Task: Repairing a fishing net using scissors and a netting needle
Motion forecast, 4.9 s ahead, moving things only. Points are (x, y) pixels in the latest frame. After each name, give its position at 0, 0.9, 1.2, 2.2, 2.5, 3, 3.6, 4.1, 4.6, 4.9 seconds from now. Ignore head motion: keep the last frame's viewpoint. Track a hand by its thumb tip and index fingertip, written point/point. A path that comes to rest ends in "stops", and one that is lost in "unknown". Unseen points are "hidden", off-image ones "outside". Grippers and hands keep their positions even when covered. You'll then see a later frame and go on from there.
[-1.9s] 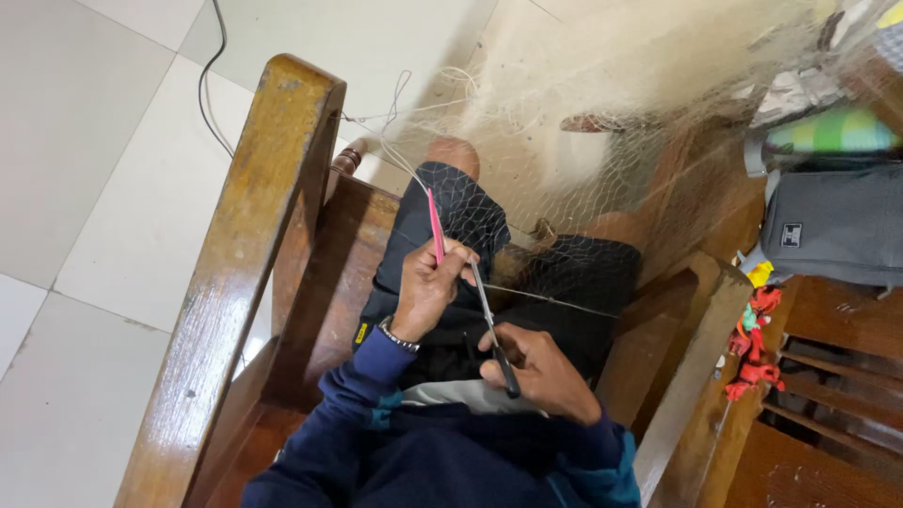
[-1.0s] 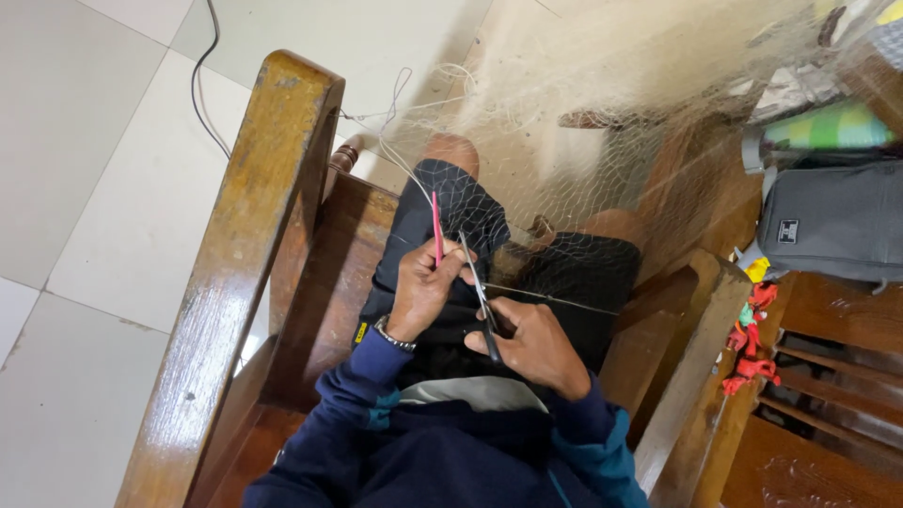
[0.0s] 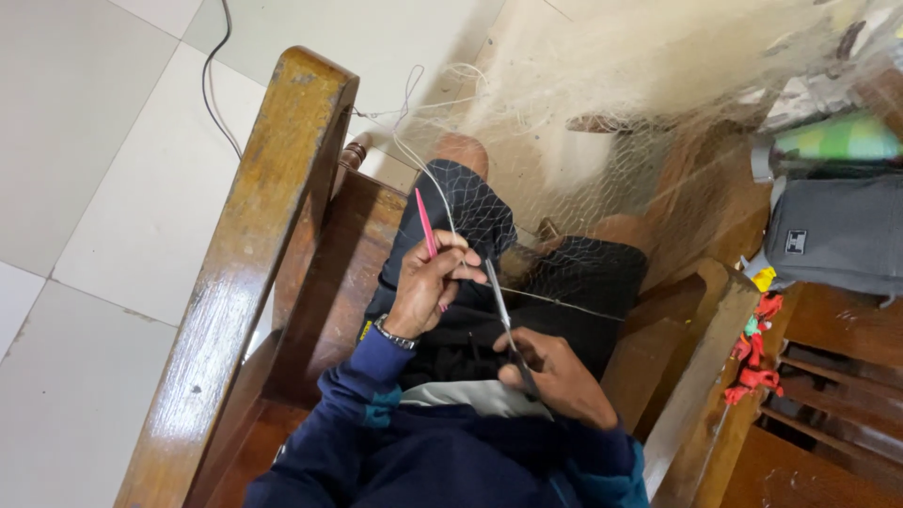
black-handled scissors: (506, 325) (530, 298) (518, 303) (499, 279) (503, 282) (515, 305) (505, 272) (500, 278) (525, 288) (515, 308)
right hand: (496, 373)/(496, 358) (504, 346)/(514, 315) (500, 347)/(510, 315) (486, 317)/(508, 279) (485, 311)/(504, 290) (501, 354)/(517, 321) (484, 311)/(512, 271) (484, 312)/(509, 274) (496, 318)/(520, 291) (505, 355)/(530, 332)

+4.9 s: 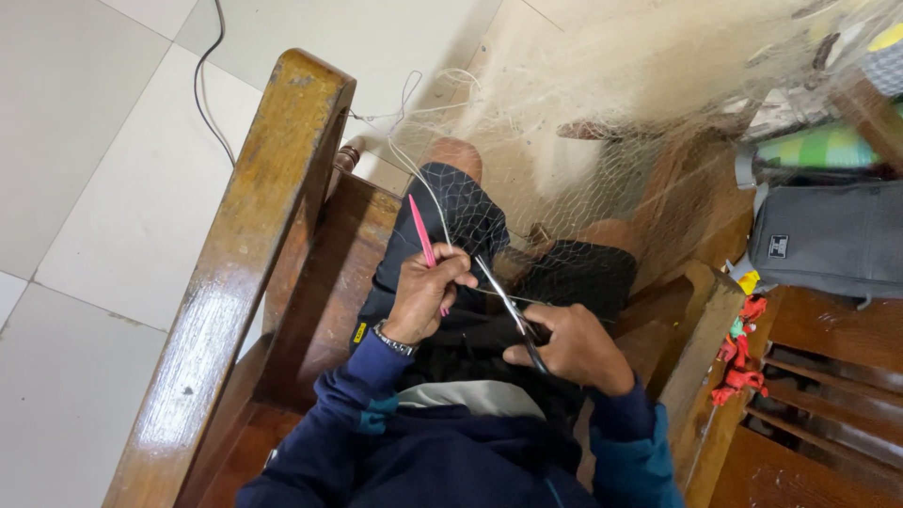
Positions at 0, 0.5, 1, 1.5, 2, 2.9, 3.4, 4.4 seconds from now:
black-handled scissors: (512, 310) (514, 294) (507, 288) (504, 288) (503, 287) (529, 290) (549, 304) (513, 309)
right hand: (502, 356)/(527, 334) (505, 336)/(534, 316) (495, 327)/(521, 306) (494, 327)/(517, 308) (496, 326)/(519, 306) (514, 329)/(544, 314) (532, 357)/(537, 328) (494, 354)/(507, 323)

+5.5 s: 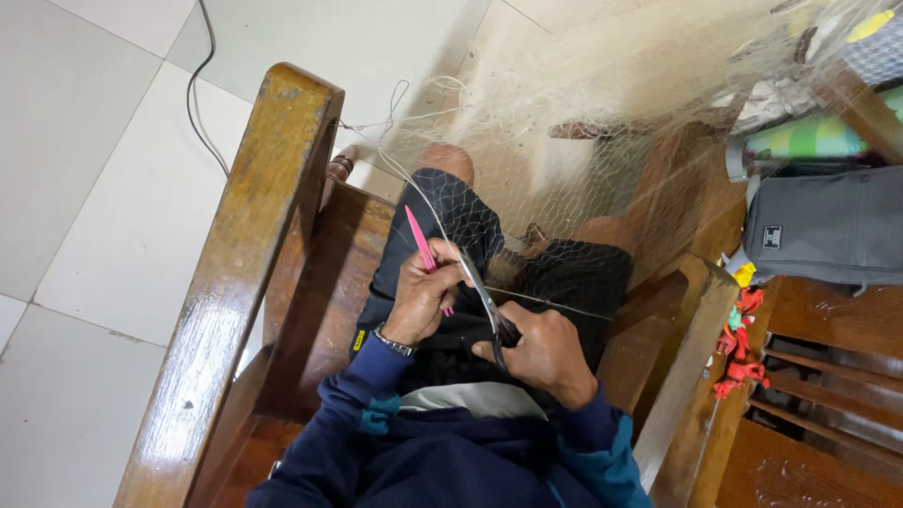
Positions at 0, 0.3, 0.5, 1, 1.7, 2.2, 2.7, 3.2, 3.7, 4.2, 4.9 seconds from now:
black-handled scissors: (487, 302) (489, 306) (489, 302) (491, 297) (524, 303) (514, 308) (518, 307) (551, 316) (560, 318) (557, 315) (614, 318)
pink netting needle: (427, 260) (428, 261) (428, 261) (427, 261) (422, 264) (419, 266) (416, 270) (439, 272) (442, 280) stops
left hand: (469, 269)/(460, 260) (468, 272)/(459, 259) (469, 272)/(459, 259) (466, 275)/(458, 263) (460, 274)/(452, 263) (451, 266)/(450, 264) (450, 266)/(447, 268) (465, 268)/(463, 271) (467, 288)/(474, 269) (489, 291)/(490, 288) (486, 281)/(486, 285)
right hand: (476, 346)/(502, 329) (481, 352)/(504, 331) (481, 343)/(499, 317) (483, 332)/(501, 303) (497, 340)/(516, 313) (486, 346)/(501, 303) (493, 350)/(504, 302) (516, 360)/(528, 311) (520, 355)/(534, 306) (518, 352)/(533, 309) (578, 354)/(582, 318)

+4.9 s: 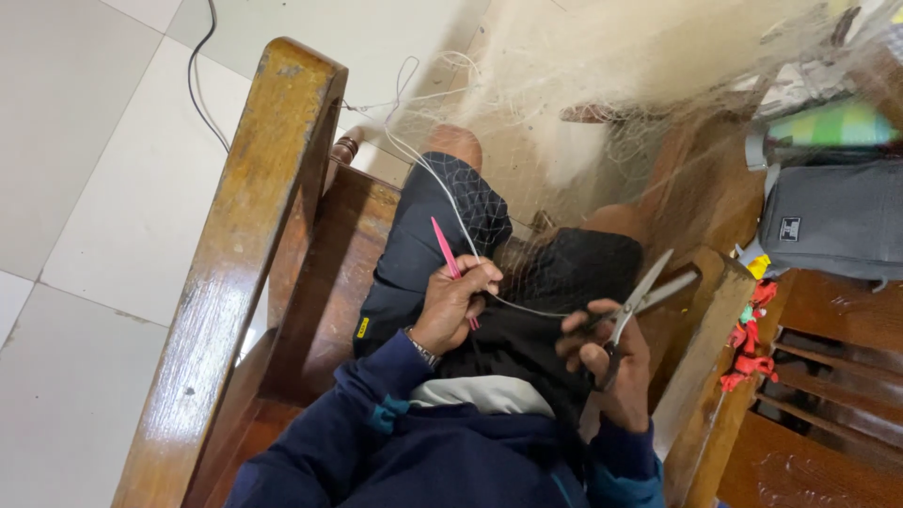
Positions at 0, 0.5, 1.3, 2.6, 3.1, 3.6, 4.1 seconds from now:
black-handled scissors: (626, 310) (504, 311) (484, 287) (483, 303) (560, 296) (557, 297) (540, 327)
left hand: (493, 268)/(493, 273) (492, 262)/(492, 267) (487, 259)/(486, 252) (481, 260)/(486, 268) (480, 279)/(482, 246) (481, 264)/(485, 260) (479, 261)/(477, 266)
right hand: (588, 347)/(593, 309) (532, 332)/(480, 340) (503, 294)/(459, 302) (497, 314)/(452, 324) (518, 318)/(542, 285) (516, 335)/(535, 301) (531, 364)/(517, 349)

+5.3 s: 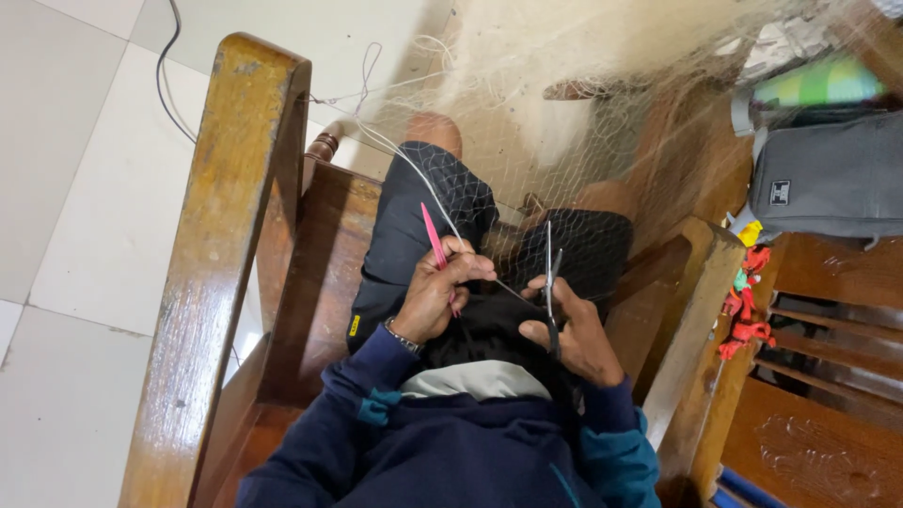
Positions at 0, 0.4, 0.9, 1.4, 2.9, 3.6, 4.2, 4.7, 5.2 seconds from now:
black-handled scissors: (550, 291) (543, 284) (550, 279) (562, 280) (553, 302) (520, 313) (507, 307) (501, 291) (501, 284)
left hand: (473, 256)/(471, 256) (470, 255)/(470, 255) (465, 280)/(467, 238) (465, 257)/(469, 247) (462, 259)/(463, 246) (466, 251)/(467, 249) (469, 253)/(470, 251) stops
right hand: (520, 327)/(534, 283) (512, 324)/(527, 281) (518, 315)/(533, 277) (525, 313)/(541, 275) (519, 349)/(525, 306) (507, 354)/(508, 330) (491, 356)/(500, 335) (489, 340)/(503, 318) (492, 326)/(512, 307)

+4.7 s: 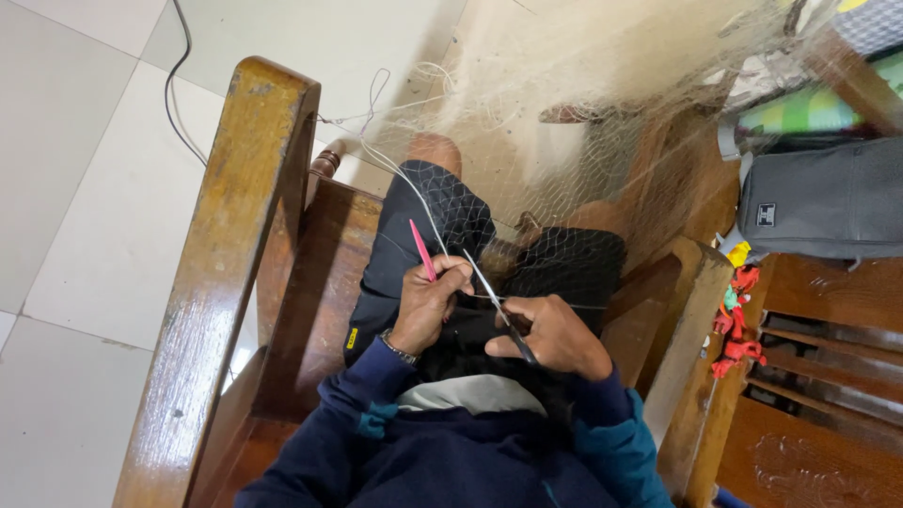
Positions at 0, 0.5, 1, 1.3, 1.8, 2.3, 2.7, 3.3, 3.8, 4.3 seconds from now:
black-handled scissors: (498, 305) (498, 298) (518, 332) (504, 316) (497, 303) (497, 301) (497, 300) (508, 304) (533, 323) (536, 329)
right hand: (486, 353)/(499, 331) (489, 339)/(508, 321) (508, 382)/(508, 353) (494, 363)/(500, 344) (491, 349)/(499, 333) (493, 347)/(500, 332) (494, 345)/(502, 331) (502, 352)/(509, 334) (524, 366)/(526, 351) (526, 378)/(531, 360)

